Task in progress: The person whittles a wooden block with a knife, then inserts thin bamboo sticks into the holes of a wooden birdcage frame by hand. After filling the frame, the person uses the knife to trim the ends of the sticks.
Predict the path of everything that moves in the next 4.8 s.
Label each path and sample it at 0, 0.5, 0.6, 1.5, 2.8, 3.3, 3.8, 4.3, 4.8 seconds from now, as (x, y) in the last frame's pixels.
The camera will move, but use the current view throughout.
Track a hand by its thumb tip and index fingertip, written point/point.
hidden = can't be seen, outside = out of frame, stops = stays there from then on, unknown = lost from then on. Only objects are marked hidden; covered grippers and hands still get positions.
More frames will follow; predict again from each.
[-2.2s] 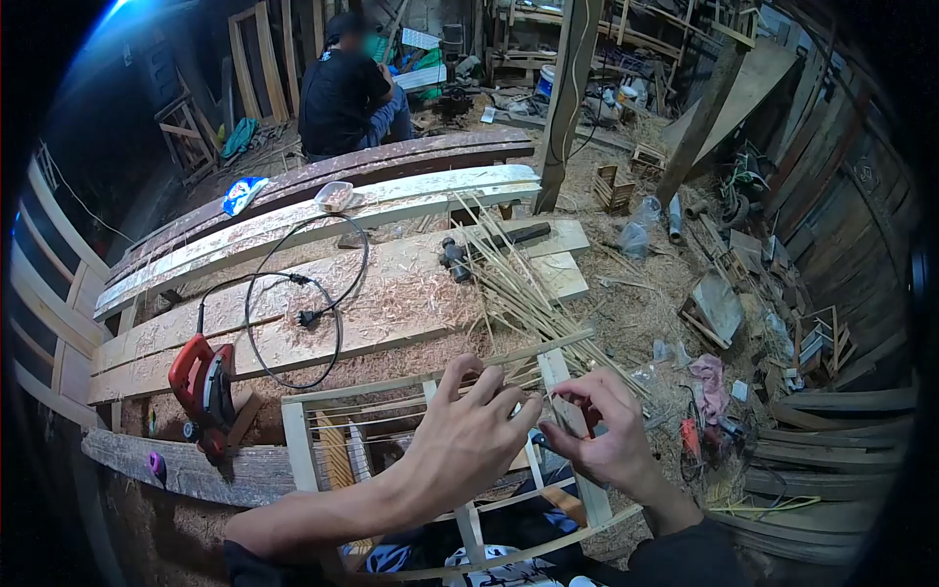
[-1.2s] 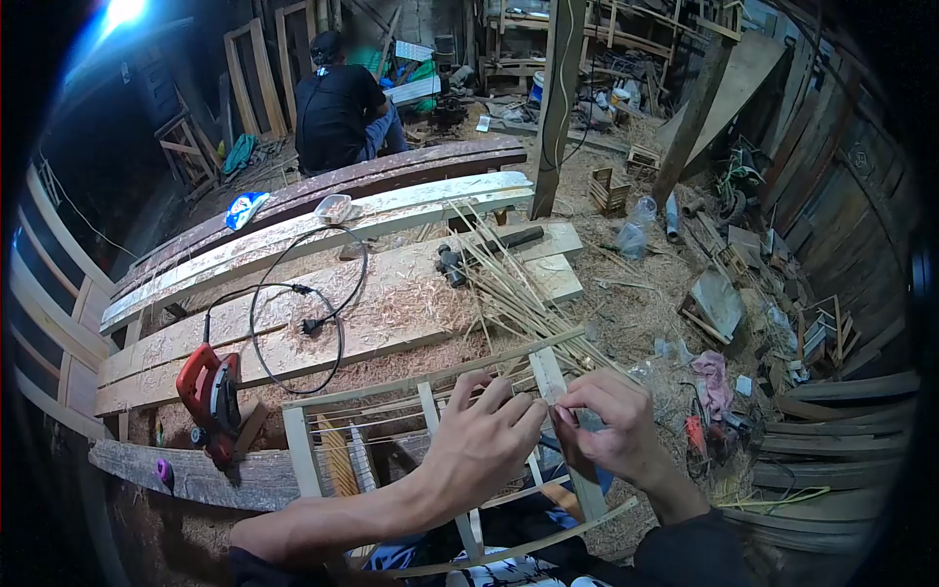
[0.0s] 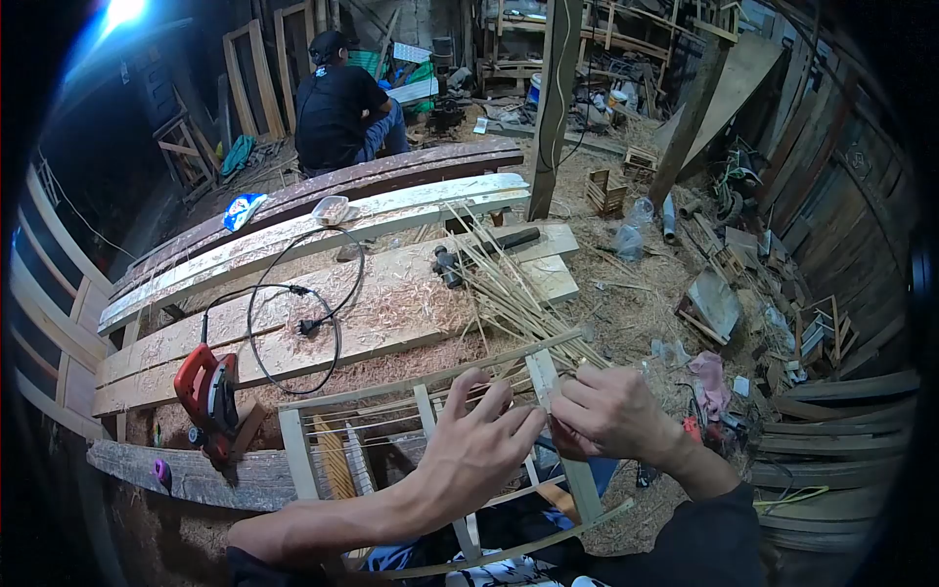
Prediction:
left hand: (517, 434)/(535, 407) (522, 430)/(525, 414) (531, 429)/(530, 417) (536, 424)/(536, 412) (538, 423)/(531, 410) (535, 422)/(531, 412) (504, 393)/(522, 364) (512, 412)/(513, 402) (518, 408)/(513, 394)
right hand: (559, 420)/(567, 407) (561, 418)/(565, 409) (558, 423)/(563, 410) (554, 431)/(567, 414) (566, 424)/(567, 410) (559, 424)/(556, 401) (536, 427)/(552, 365) stops

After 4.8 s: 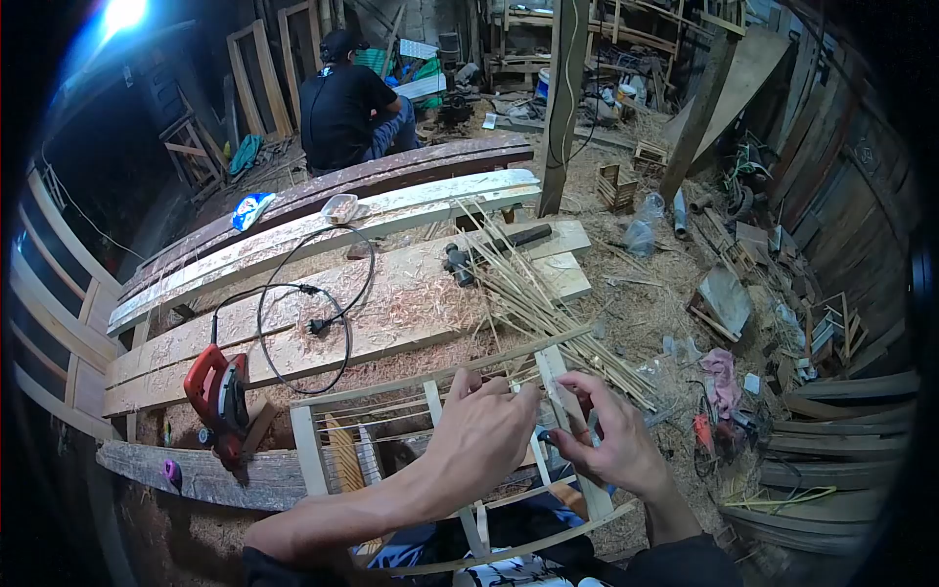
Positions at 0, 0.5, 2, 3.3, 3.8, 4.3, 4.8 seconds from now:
left hand: (531, 411)/(527, 396) (525, 407)/(528, 395) (515, 410)/(519, 401) (513, 419)/(526, 403) (509, 406)/(527, 384) (539, 392)/(522, 390) (537, 394)/(524, 395)

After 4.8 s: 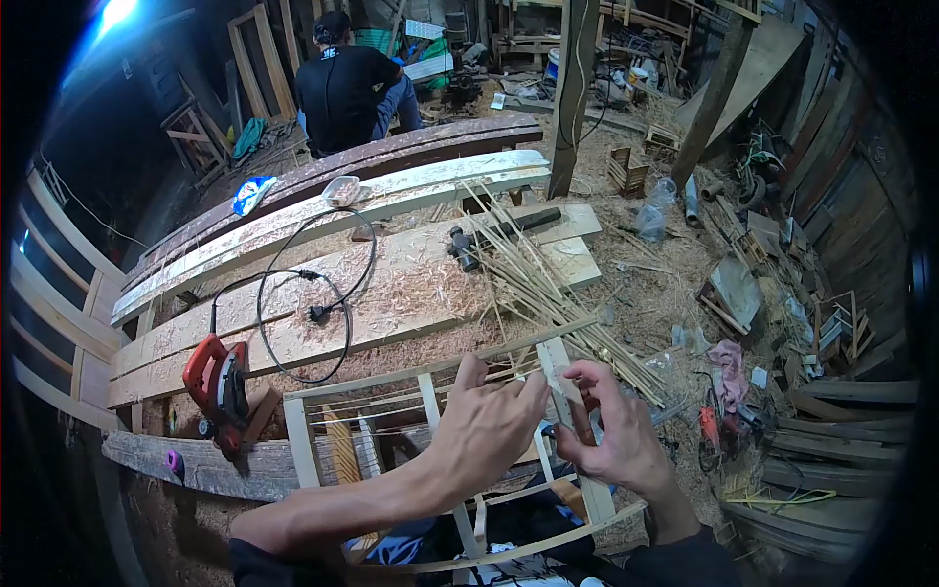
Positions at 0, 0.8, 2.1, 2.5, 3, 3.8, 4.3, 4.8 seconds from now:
left hand: (542, 396)/(527, 396) (547, 392)/(523, 402) (502, 408)/(526, 383) (500, 413)/(520, 396) (491, 407)/(508, 394) (505, 414)/(515, 398) (510, 396)/(513, 386) (513, 394)/(520, 377)

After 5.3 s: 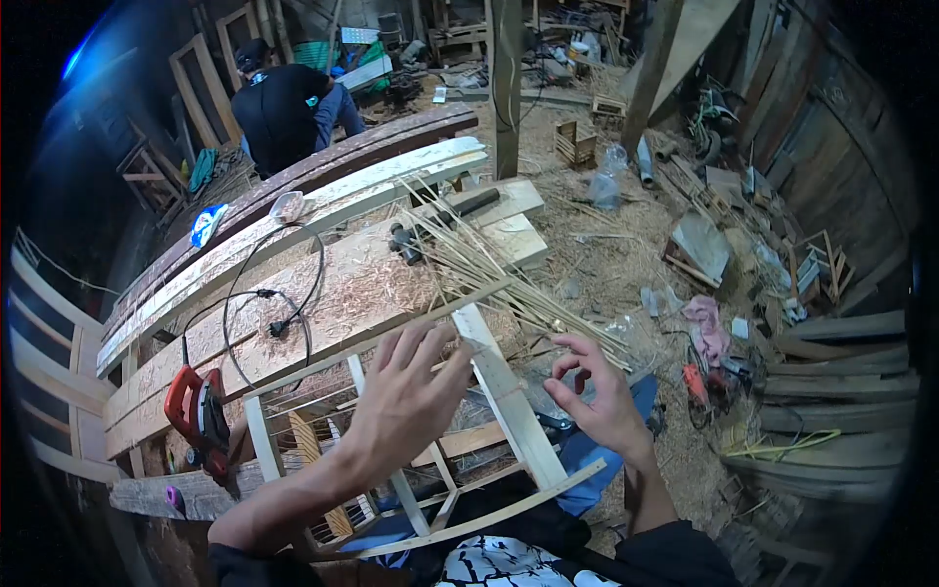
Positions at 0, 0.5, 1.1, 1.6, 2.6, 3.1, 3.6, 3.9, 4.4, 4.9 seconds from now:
wooden birdcage frame: (403, 437) (369, 449) (349, 453) (374, 440) (340, 477) (342, 467) (342, 465) stops
black-handled knife: (555, 423) (555, 423) (511, 421) (523, 399) (465, 384) (439, 386) (392, 386) (403, 389) (386, 388) (388, 400)
left hand: (458, 376)/(465, 343) (483, 502)/(469, 430) (451, 513)/(447, 497) (450, 479)/(447, 461) (404, 439)/(390, 403) (423, 408)/(417, 397) (409, 404)/(409, 398) (411, 403)/(413, 396) (401, 403)/(403, 385) (397, 406)/(407, 391)
right hand: (548, 380)/(557, 337) (547, 439)/(528, 418) (524, 429)/(526, 394) (550, 423)/(545, 394) (491, 445)/(504, 407) (487, 444)/(497, 409) (446, 422)/(450, 398) (458, 410)/(464, 392) (434, 419)/(455, 399) (434, 418)/(448, 392)

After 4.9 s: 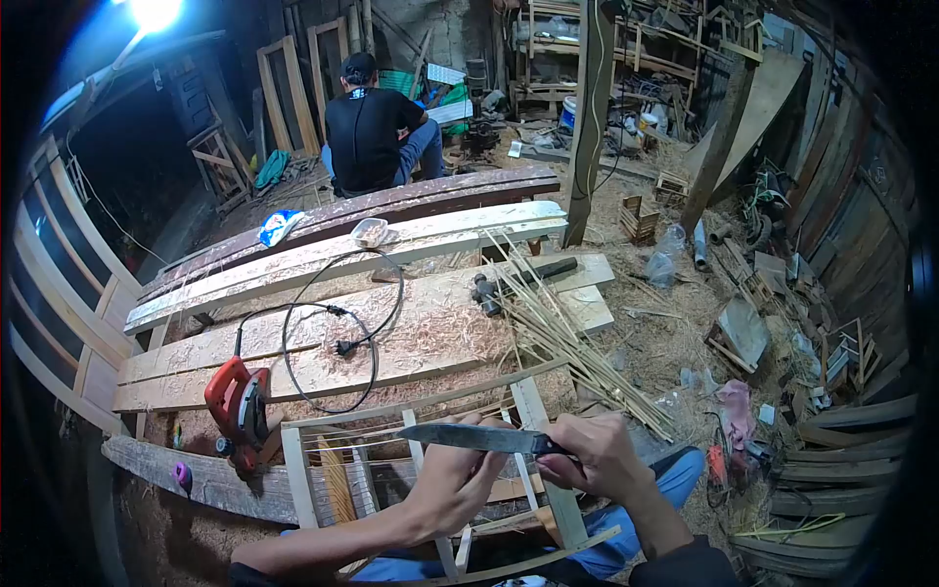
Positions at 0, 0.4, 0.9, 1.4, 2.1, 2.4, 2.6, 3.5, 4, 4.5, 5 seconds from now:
black-handled knife: (493, 439) (587, 391) (481, 449) (528, 429) (491, 431) (492, 430) (547, 379) (565, 392) stops
left hand: (503, 445)/(511, 433) (499, 452)/(503, 443) (506, 447)/(507, 443) (503, 434)/(501, 438) (505, 433)/(513, 432) (505, 445)/(515, 432) (508, 452)/(513, 439) (494, 461)/(517, 412) (491, 459)/(513, 418) (493, 463)/(513, 425) (491, 469)/(513, 435)
right hand: (531, 459)/(544, 438) (598, 426)/(606, 416) (523, 466)/(542, 442) (557, 444)/(579, 421) (539, 455)/(548, 434) (537, 453)/(548, 432) (574, 417)/(586, 401) (531, 446)/(569, 394) stops

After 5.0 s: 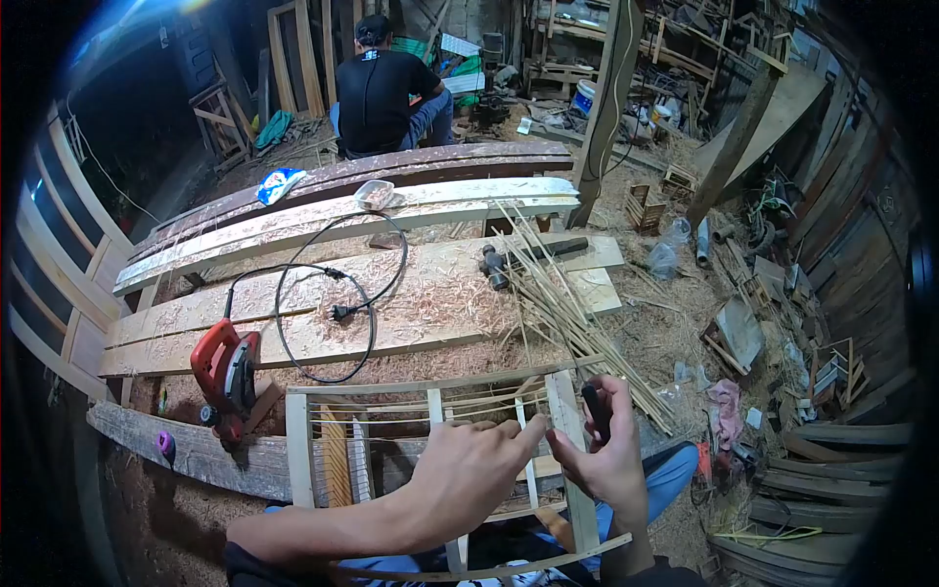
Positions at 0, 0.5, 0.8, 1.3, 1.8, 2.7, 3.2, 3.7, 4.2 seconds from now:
black-handled knife: (582, 377) (576, 377) (573, 379) (569, 382) (566, 381) (567, 384) (565, 383) (567, 382) (551, 385)
left hand: (506, 455)/(531, 418) (506, 448)/(520, 419) (504, 438)/(525, 406) (498, 436)/(517, 407) (501, 440)/(515, 419) (493, 443)/(504, 426) (498, 441)/(515, 422) (506, 442)/(511, 427) (419, 445)/(419, 431)
right hand: (548, 430)/(586, 382) (545, 429)/(578, 383) (548, 429)/(575, 384) stops

